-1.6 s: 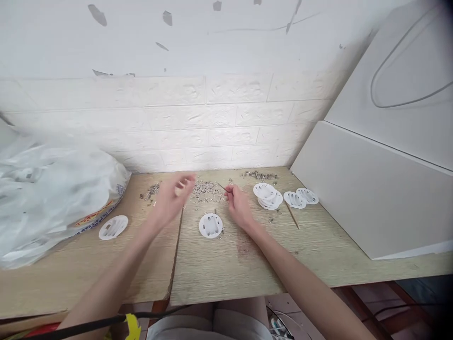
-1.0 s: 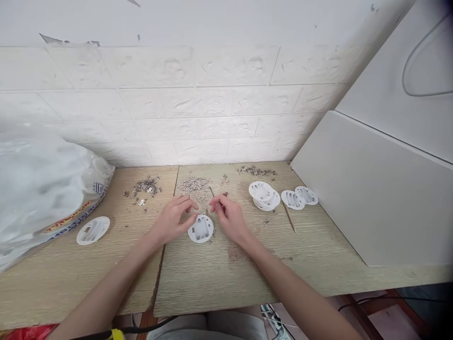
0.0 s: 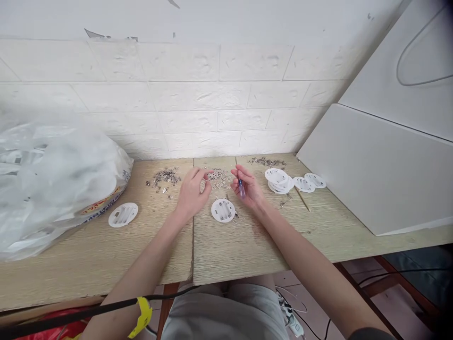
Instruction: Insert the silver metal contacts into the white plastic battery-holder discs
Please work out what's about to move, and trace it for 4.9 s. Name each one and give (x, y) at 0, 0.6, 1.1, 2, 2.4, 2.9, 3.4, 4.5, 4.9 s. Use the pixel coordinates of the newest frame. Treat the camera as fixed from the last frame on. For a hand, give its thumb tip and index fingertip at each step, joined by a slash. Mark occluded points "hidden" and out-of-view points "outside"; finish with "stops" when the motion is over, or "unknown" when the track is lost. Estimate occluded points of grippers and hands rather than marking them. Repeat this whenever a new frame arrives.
white plastic battery-holder disc: (223, 211) (223, 211) (226, 212) (221, 197) (222, 199) (221, 199) (221, 199) (218, 193) (214, 185)
small screwdriver with purple-blue handle: (241, 185) (251, 172) (246, 169) (239, 182) (238, 186) (235, 186) (235, 187) (240, 184) (241, 179)
left hand: (207, 182)/(214, 173) (216, 202)/(219, 198) (225, 203)/(218, 204) (226, 194)/(225, 194) (224, 198)/(228, 194) (223, 197)/(226, 198) (223, 197)/(223, 198) (222, 191)/(225, 186) (217, 184)/(216, 172)
right hand: (235, 170)/(235, 166) (240, 169)/(236, 166) (241, 166)/(235, 180) (251, 148)/(241, 157) (257, 153)/(251, 178) (253, 155)/(249, 182) (246, 158)/(243, 185) (266, 156)/(253, 180) (268, 158)/(253, 175)

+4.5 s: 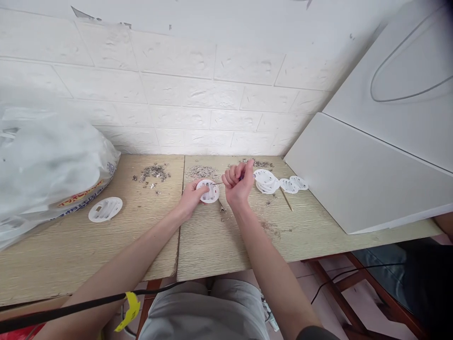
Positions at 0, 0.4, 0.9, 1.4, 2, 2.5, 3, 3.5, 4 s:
white plastic battery-holder disc: (207, 191) (204, 183) (202, 181) (200, 179) (197, 174) (203, 178) (203, 195) (203, 200) (203, 200)
small screwdriver with purple-blue handle: (229, 181) (230, 177) (226, 166) (217, 194) (221, 195) hidden hidden hidden hidden
left hand: (211, 189)/(214, 183) (207, 181)/(207, 169) (206, 180)/(208, 178) (200, 178)/(205, 174) (197, 174)/(199, 170) (206, 177)/(203, 175) (204, 186)/(201, 188) (203, 191)/(198, 196) (203, 191)/(197, 196)
right hand: (254, 155)/(241, 178) (257, 158)/(242, 174) (233, 159)/(227, 165) (212, 172)/(207, 170) (221, 169)/(210, 172) (208, 175)/(210, 175) (206, 188)/(207, 187) (206, 193)/(209, 194) (206, 193)/(207, 195)

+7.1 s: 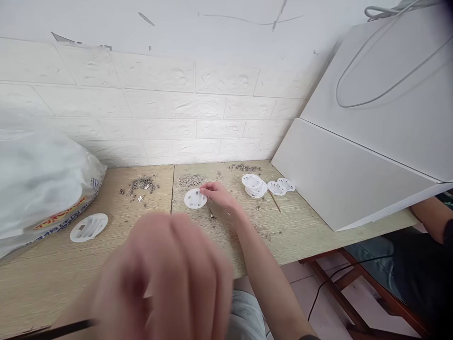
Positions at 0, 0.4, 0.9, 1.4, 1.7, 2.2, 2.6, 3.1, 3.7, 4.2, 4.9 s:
white plastic battery-holder disc: (195, 198) (197, 188) (191, 191) (186, 190) (185, 190) (189, 188) (191, 190) (191, 191) (185, 189) (188, 191) (191, 192)
small screwdriver with purple-blue handle: hidden hidden (227, 188) (221, 191) hidden hidden hidden hidden hidden (207, 181) (218, 177)
right hand: (200, 190)/(199, 194) (202, 178)/(199, 182) (238, 162)/(228, 171) (225, 165)/(220, 168) (211, 174)/(214, 166) (196, 181)/(198, 192) (216, 174)/(211, 177) (224, 173)/(221, 170) (205, 186)/(204, 189) (200, 182)/(201, 185) (201, 180)/(202, 178)

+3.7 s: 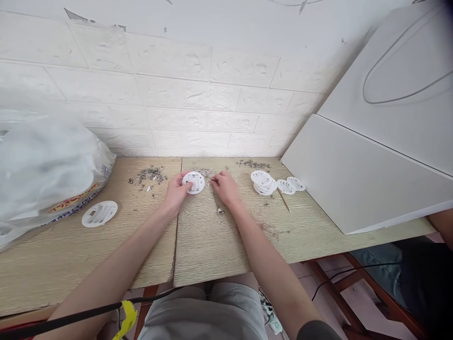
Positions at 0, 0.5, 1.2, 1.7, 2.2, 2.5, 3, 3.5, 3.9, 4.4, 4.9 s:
white plastic battery-holder disc: (193, 182) (196, 184) (199, 186) (202, 187) (204, 184) (205, 184) (202, 183) (203, 182) (202, 183) (202, 184) (205, 185)
small screwdriver with purple-blue handle: hidden (215, 176) (228, 171) (222, 176) (221, 177) (220, 178) (218, 181) (216, 178) (227, 173) (225, 174) (224, 175)
left hand: (195, 183)/(193, 173) (196, 186)/(197, 174) (198, 188)/(196, 175) (202, 188)/(202, 178) (207, 186)/(206, 176) (207, 182)/(207, 175) (204, 178)/(205, 175) (207, 181)/(204, 174) (200, 174)/(204, 179) (200, 174)/(204, 179) (205, 178)/(208, 178)
right hand: (212, 181)/(212, 184) (208, 176)/(209, 178) (210, 174)/(211, 172) (206, 177)/(206, 176) (207, 178)/(206, 177) (209, 178)/(206, 176) (204, 181)/(205, 184) (203, 182)/(206, 184) (208, 176)/(209, 174) stops

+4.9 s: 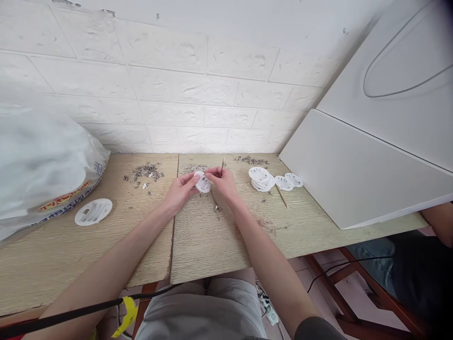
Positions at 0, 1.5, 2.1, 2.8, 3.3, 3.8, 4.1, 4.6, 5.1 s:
white plastic battery-holder disc: (202, 181) (203, 180) (191, 187) (189, 188) (191, 188) (192, 191) stops
small screwdriver with purple-blue handle: (222, 172) (218, 175) (211, 178) (213, 182) (215, 184) (216, 186) stops
left hand: (202, 175)/(205, 175) (202, 176)/(205, 172) (196, 179)/(200, 178) (202, 181)/(199, 179) (202, 182)/(199, 180) (201, 187)/(201, 184) stops
right hand: (206, 174)/(205, 173) (205, 174)/(204, 179) (200, 176)/(201, 186) (198, 180)/(197, 187) (205, 181)/(198, 181) (209, 184)/(199, 184) (208, 186)/(200, 186) stops

